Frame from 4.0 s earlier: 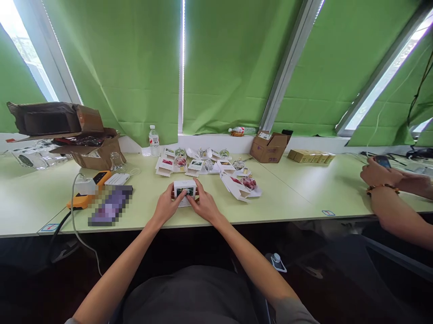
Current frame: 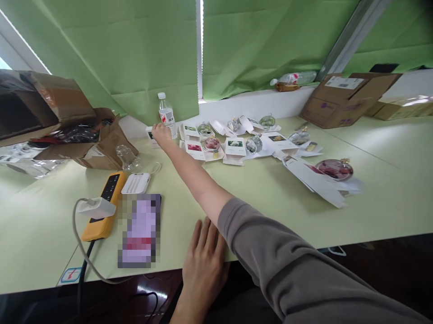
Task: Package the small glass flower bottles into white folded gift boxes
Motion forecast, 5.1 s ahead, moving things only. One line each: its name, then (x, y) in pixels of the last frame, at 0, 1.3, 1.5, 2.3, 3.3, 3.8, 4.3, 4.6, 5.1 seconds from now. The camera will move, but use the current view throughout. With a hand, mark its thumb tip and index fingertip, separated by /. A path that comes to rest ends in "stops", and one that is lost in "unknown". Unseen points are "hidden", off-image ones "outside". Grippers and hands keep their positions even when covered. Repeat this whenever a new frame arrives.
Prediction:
white gift box with dark green flower picture: (154, 136) (169, 148) stops
white gift box with pink flower picture: (313, 181) (313, 181) (313, 181) (316, 182) (308, 187) (281, 189) (262, 188) (251, 189) (244, 190)
small glass bottle with pink flowers: (335, 169) (335, 169) (335, 169) (333, 172) (330, 178) (301, 179) (281, 178) (271, 179) (264, 181)
flat white paper insert: (349, 185) (349, 185) (349, 185) (340, 194) (351, 199) (326, 199) (305, 199) (295, 201) (289, 201)
left hand: (223, 256)/(227, 235) (225, 262)/(236, 238) (224, 261)/(235, 238) (221, 258)/(231, 235) (222, 260)/(232, 235) (223, 260)/(233, 235) (223, 261)/(233, 236) (223, 261)/(232, 235) (242, 267)/(234, 236)
right hand: (159, 130)/(157, 127) (275, 214)/(259, 203) (293, 211)/(275, 203) (369, 206)/(351, 196) (352, 220)/(332, 205) (321, 225)/(306, 207) (293, 225)/(285, 207) (282, 226)/(273, 209) (278, 226)/(267, 211)

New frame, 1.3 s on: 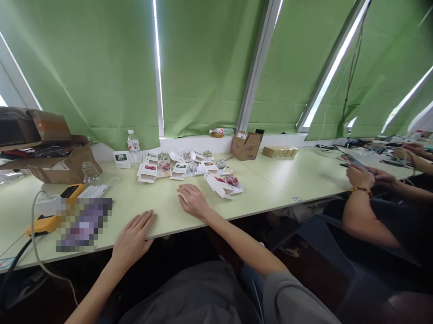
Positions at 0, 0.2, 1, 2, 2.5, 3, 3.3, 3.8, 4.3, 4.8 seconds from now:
white gift box with pink flower picture: (217, 184) (217, 184) (219, 186) (213, 188) (197, 189) (185, 188) (179, 190) stops
small glass bottle with pink flowers: (231, 181) (231, 181) (231, 182) (227, 184) (211, 184) (199, 184) (194, 185) stops
flat white paper insert: (236, 190) (236, 190) (233, 193) (232, 193) (217, 192) (205, 192) (200, 194) stops
left hand: (149, 234)/(159, 217) (149, 234)/(158, 217) (148, 235)/(157, 217) (148, 235)/(158, 216) (149, 235)/(158, 216) (149, 235)/(158, 216) (149, 236)/(158, 216) (160, 237)/(158, 216) (160, 214)/(159, 209) (176, 209)/(171, 189)
right hand: (181, 197)/(176, 193) (190, 195)/(185, 193) (238, 196)/(234, 192) (228, 203)/(223, 198) (211, 206)/(208, 198) (195, 206)/(196, 199) (189, 207)/(190, 201) (187, 208)/(186, 202) (190, 210)/(186, 203) (191, 209)/(187, 205)

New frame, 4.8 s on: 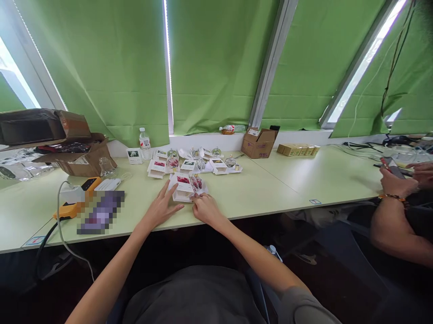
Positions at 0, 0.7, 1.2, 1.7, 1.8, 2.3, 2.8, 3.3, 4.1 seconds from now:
small glass bottle with pink flowers: (197, 183) (196, 181) (196, 179) (196, 177) (195, 176) (196, 173) (199, 172) (203, 173) hidden
right hand: (195, 205)/(192, 201) (193, 188)/(197, 174) (193, 186)/(196, 181) (193, 183)/(197, 179) (193, 182)/(197, 179) (194, 179)/(198, 177) (199, 178)/(202, 176) (200, 179)/(205, 176) (193, 176)/(195, 181)

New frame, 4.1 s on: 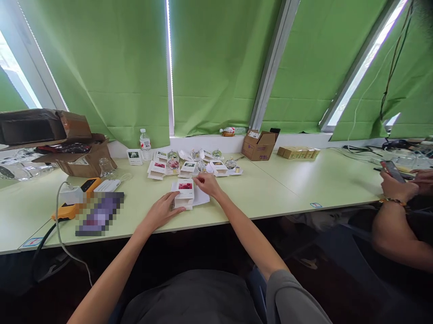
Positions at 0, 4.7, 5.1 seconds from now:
left hand: (183, 208)/(181, 193) (168, 193)/(171, 189) (179, 198)/(179, 190)
right hand: (195, 178)/(196, 183) (195, 195)/(198, 202) (194, 196)/(196, 202)

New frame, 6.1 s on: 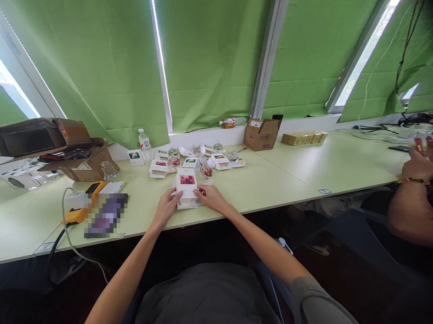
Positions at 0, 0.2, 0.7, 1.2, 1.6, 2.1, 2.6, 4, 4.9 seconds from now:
white gift box with pink flower picture: (187, 187) (188, 187) (183, 184) (183, 183) (184, 186) (183, 187) (183, 189) (180, 195) (181, 199)
flat white paper insert: (200, 202) (201, 199) (204, 186) (220, 184) stops
left hand: (183, 192)/(182, 188) (183, 192)/(183, 189) (177, 189)/(178, 187) (177, 189)/(180, 187) (179, 193)/(180, 189) (179, 195)/(182, 191) (179, 197)/(183, 193) (174, 202)/(178, 197) (176, 202)/(180, 197)
right hand: (195, 191)/(197, 195) (195, 190)/(196, 193) (208, 186)/(212, 191) (192, 187)/(190, 187) (188, 192)/(186, 193) (191, 191)/(185, 194) (192, 193)/(186, 194) (190, 199)/(187, 200) (190, 199)/(190, 205)

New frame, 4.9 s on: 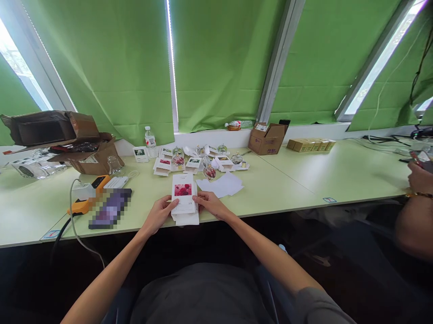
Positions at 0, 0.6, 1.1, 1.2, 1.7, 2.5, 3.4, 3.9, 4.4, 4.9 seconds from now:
white gift box with pink flower picture: (184, 197) (184, 199) (184, 197) (184, 197) (183, 197) (186, 196) (182, 191) (182, 189) stops
left hand: (180, 200)/(183, 196) (179, 200)/(184, 196) (179, 200)/(183, 195) (179, 200)/(183, 195) (182, 203)/(183, 197) (183, 195)/(186, 198) (180, 190)/(183, 193) (181, 191)/(183, 189) stops
right hand: (194, 198)/(193, 204) (193, 199)/(193, 204) (194, 197)/(195, 205) (193, 197)/(194, 203) (193, 200)/(192, 202) (195, 195)/(190, 198) (192, 190)/(191, 201) (191, 191)/(189, 197) (190, 192)/(190, 197) (188, 201)/(190, 186)

